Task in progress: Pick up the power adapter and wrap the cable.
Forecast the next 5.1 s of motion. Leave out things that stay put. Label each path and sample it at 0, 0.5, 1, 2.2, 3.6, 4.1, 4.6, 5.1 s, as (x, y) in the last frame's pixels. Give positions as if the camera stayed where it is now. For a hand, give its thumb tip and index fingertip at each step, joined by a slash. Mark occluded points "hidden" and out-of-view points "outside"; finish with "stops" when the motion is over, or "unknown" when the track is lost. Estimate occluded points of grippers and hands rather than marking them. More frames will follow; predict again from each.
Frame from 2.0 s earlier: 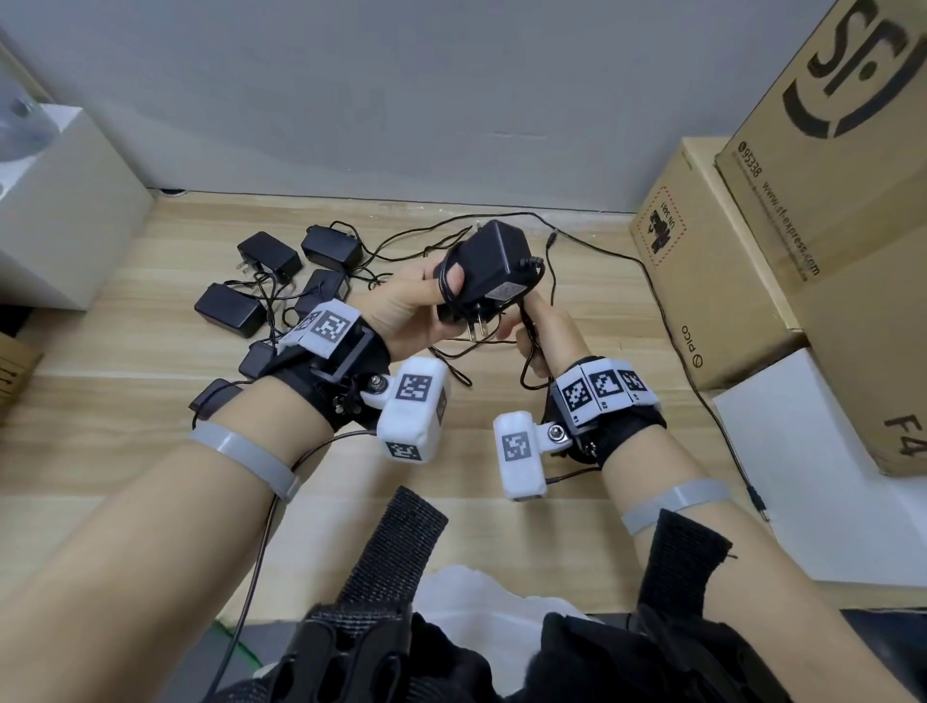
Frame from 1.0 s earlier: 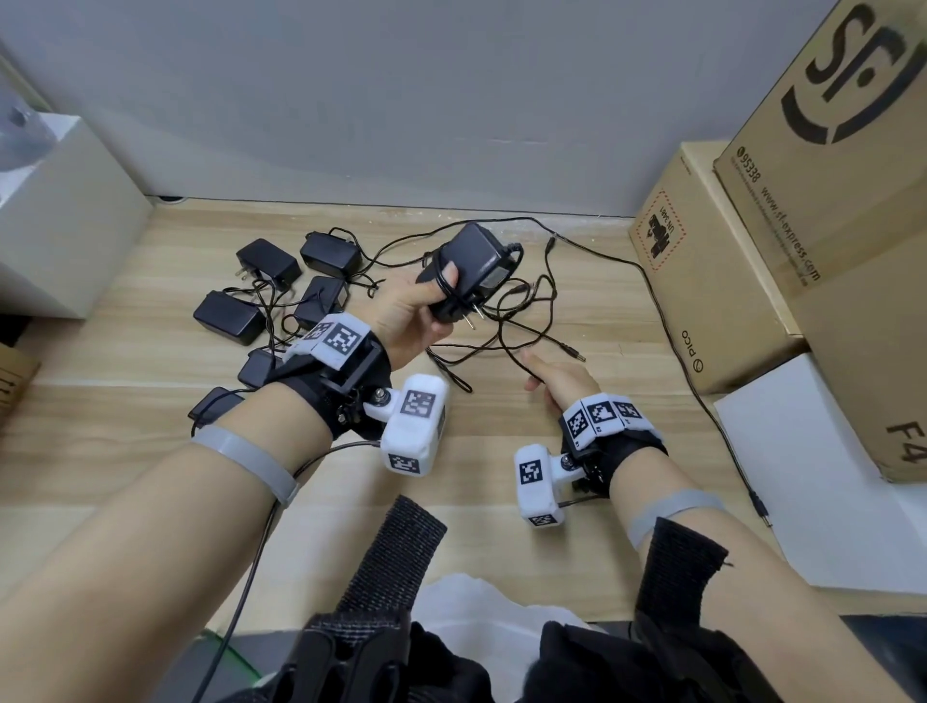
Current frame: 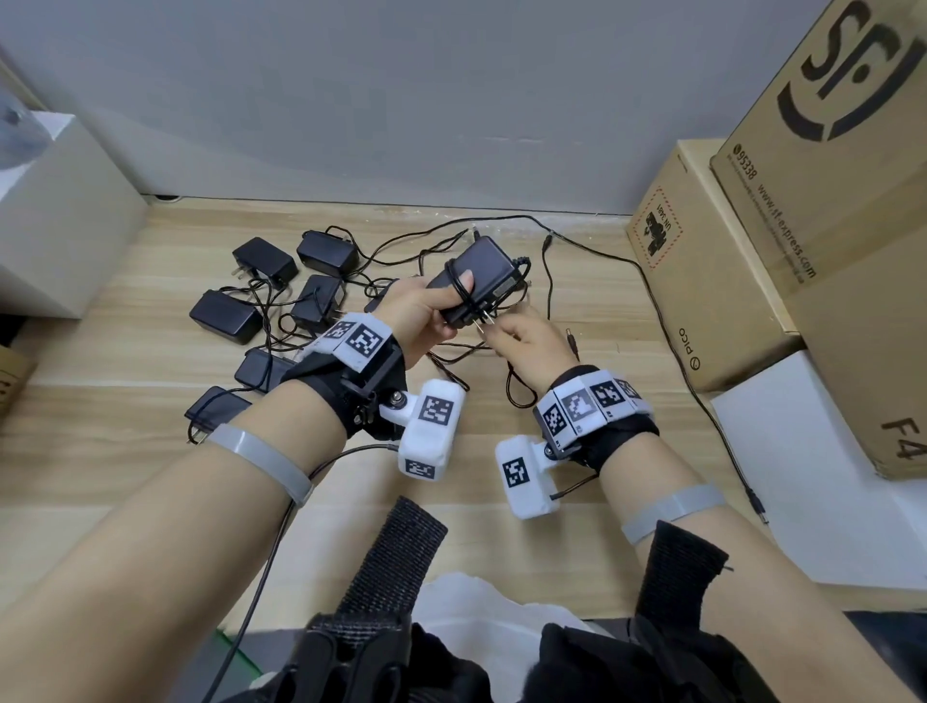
black power adapter with cable: (475, 280) (472, 298) (470, 313) (473, 274) (472, 304) (477, 309) stops
left hand: (474, 277)/(475, 291) (477, 297)/(463, 305) (474, 331)/(458, 314) (475, 281)/(464, 269) (476, 308)/(456, 267) (489, 305)/(491, 255) (483, 312)/(483, 261) (486, 313)/(489, 263)
right hand: (480, 325)/(496, 356) (457, 367)/(493, 373) (456, 333)/(493, 368) (467, 329)/(462, 357) (479, 317)/(488, 318) (502, 283)/(511, 274) (501, 299)/(503, 301) (493, 301)/(493, 302)

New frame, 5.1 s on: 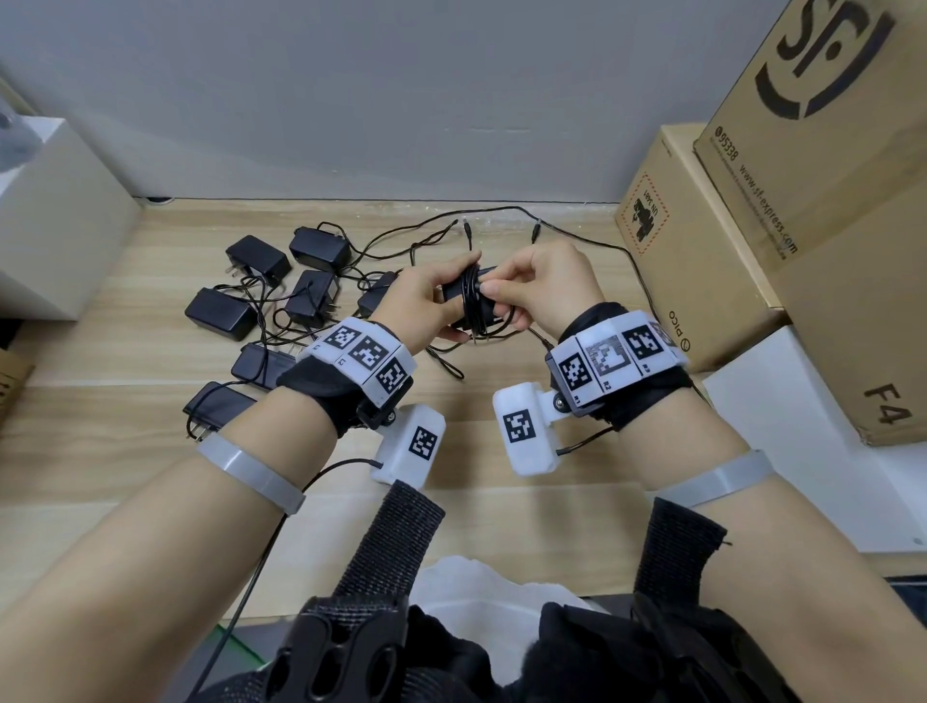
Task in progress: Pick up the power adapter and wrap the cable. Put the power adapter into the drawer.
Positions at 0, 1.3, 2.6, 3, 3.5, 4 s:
black power adapter with cable: (471, 297) (474, 298) (465, 354) (462, 379) (385, 407) outside
left hand: (475, 297)/(477, 249) (489, 308)/(487, 275) (475, 334)/(452, 304) (471, 318)/(464, 329) (380, 402)/(367, 391) outside
right hand: (481, 284)/(481, 285) (465, 282)/(483, 277) (487, 321)/(477, 313) (461, 335)/(461, 348) (396, 377)/(397, 388) outside

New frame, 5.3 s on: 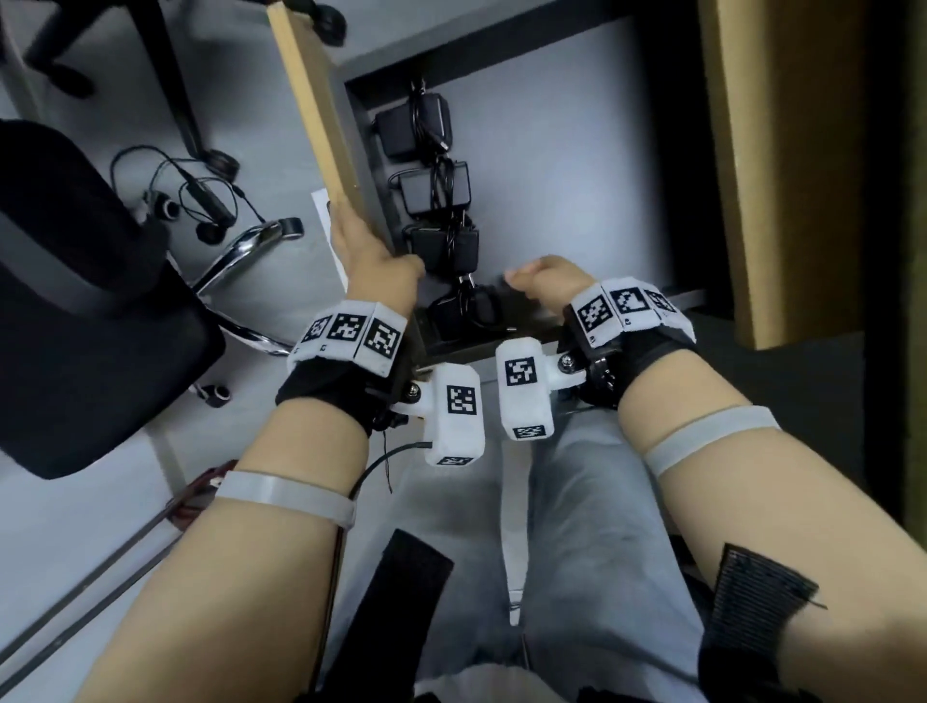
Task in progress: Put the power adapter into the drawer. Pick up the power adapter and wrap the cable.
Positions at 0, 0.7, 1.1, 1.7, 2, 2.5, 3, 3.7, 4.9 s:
left hand: (421, 263)/(342, 202) outside outside outside outside unknown
right hand: (501, 268)/(510, 275) outside outside outside unknown

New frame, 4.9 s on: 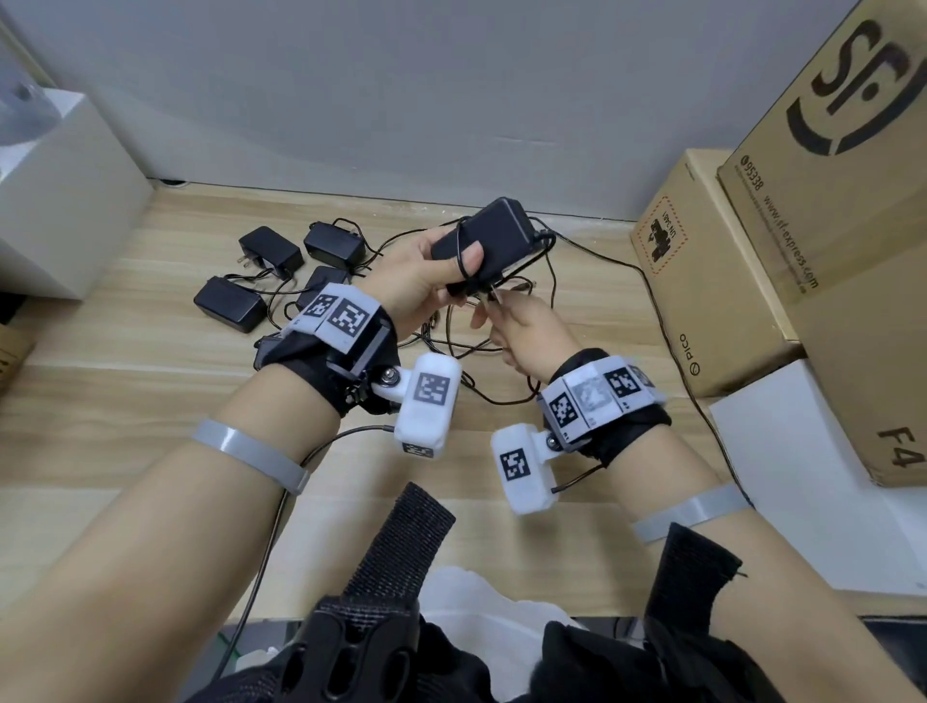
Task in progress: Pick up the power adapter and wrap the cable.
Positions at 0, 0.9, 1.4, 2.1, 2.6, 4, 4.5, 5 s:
black power adapter with cable: (485, 245) (472, 321) (470, 333) (461, 253) (452, 308) (475, 327) (474, 256) (469, 285)
left hand: (506, 257)/(494, 251) (475, 339)/(460, 305) (464, 358)/(479, 313) (463, 253)/(453, 250) (462, 335)/(453, 301) (480, 340)/(468, 310) (489, 268)/(475, 255) (475, 294)/(459, 270)
right hand: (491, 302)/(479, 329) (503, 274)/(498, 305) (561, 286)/(553, 309) (465, 352)/(470, 379) (465, 327)/(473, 339) (486, 291)/(485, 295) (498, 331)/(482, 344) (468, 331)/(468, 341)

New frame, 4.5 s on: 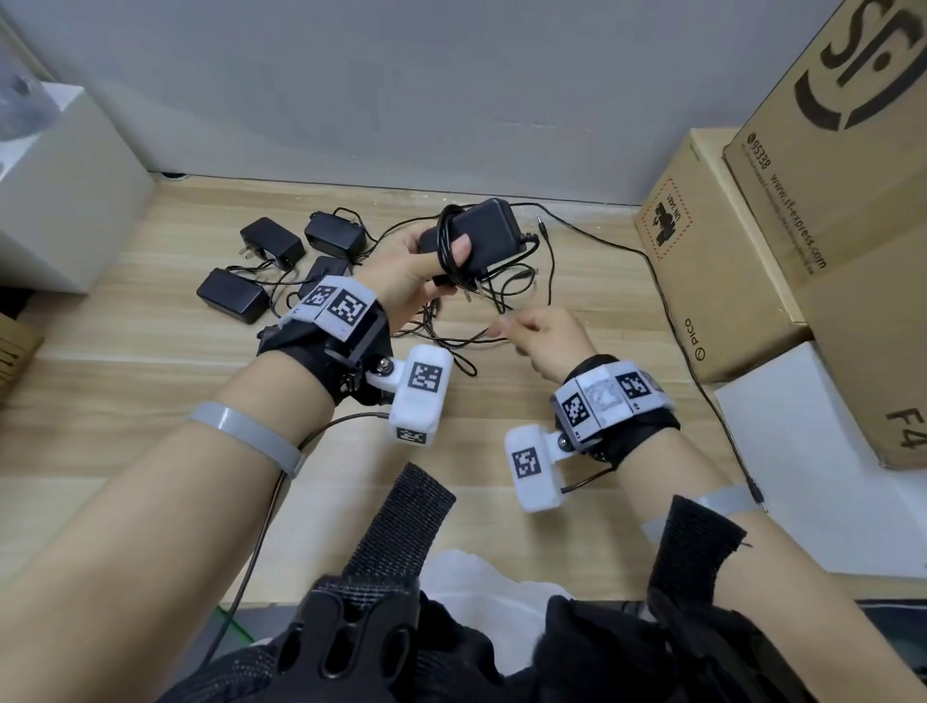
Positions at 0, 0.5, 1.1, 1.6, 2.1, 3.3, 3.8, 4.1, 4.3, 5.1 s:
black power adapter with cable: (472, 241) (468, 271) (471, 295) (479, 295) (477, 300) (465, 289) (472, 308) (485, 331) (497, 324) (471, 355)
left hand: (487, 252)/(474, 241) (474, 280)/(458, 256) (480, 293)/(486, 247) (473, 295)/(479, 256) (477, 299)/(483, 251) (514, 305)/(507, 293) (476, 319)/(485, 276) (468, 331)/(483, 293) (469, 326)/(487, 284) (478, 312)/(461, 293)
right hand: (498, 317)/(482, 331) (467, 318)/(468, 328) (489, 266)/(485, 267) (497, 265)/(495, 270) (488, 279)/(484, 282) (494, 303)/(489, 284) (463, 288)/(485, 277) (472, 278)/(489, 278) (519, 237)/(531, 251) (493, 293)/(484, 335)

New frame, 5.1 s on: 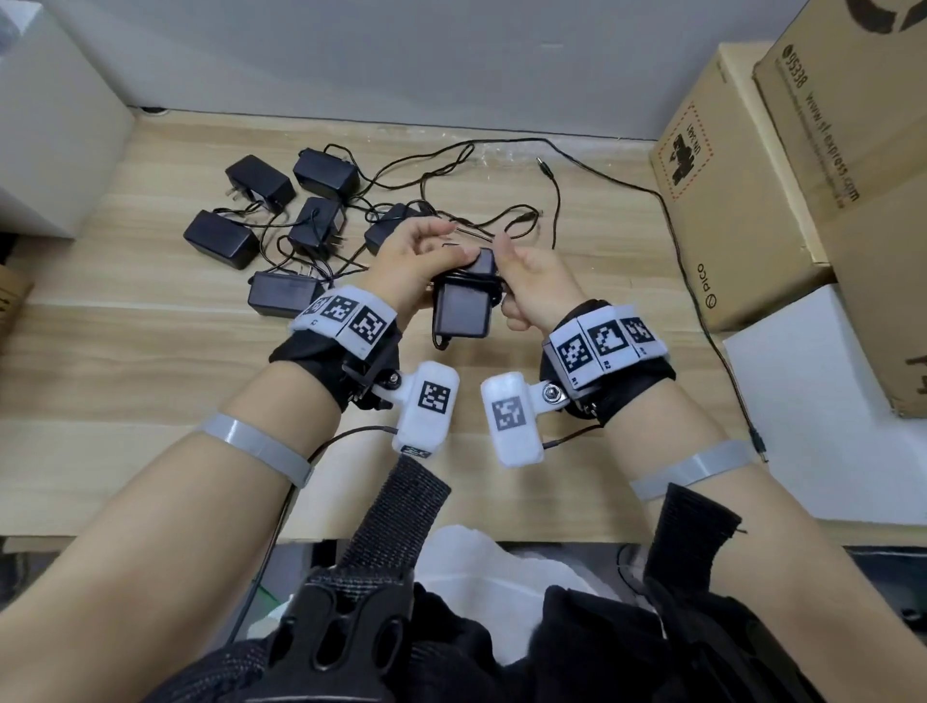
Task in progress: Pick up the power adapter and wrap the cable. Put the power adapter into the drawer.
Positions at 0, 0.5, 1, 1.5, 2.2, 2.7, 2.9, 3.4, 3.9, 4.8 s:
black power adapter with cable: (465, 297) (371, 367) (128, 667) (139, 672) (143, 659) hidden hidden hidden hidden hidden
black power adapter with cable: (284, 294) (284, 294) (284, 294) (284, 294) (284, 294) (284, 294) (284, 294) (294, 292) (301, 298) (391, 163)
left hand: (473, 251)/(454, 231) (358, 350)/(363, 340) (102, 686)/(115, 659) outside outside (73, 661)/(64, 653) (148, 497)/(140, 493) (302, 317)/(278, 262) (316, 317)/(291, 283) (410, 152)/(398, 120)
right hand: (489, 230)/(479, 276) (385, 336)/(382, 359) (128, 643)/(140, 658) (136, 658)/(158, 658) (144, 654)/(168, 608) (86, 625)/(89, 644) (153, 478)/(150, 491) (313, 299)/(298, 274) (328, 311)/(319, 269) (405, 123)/(406, 146)

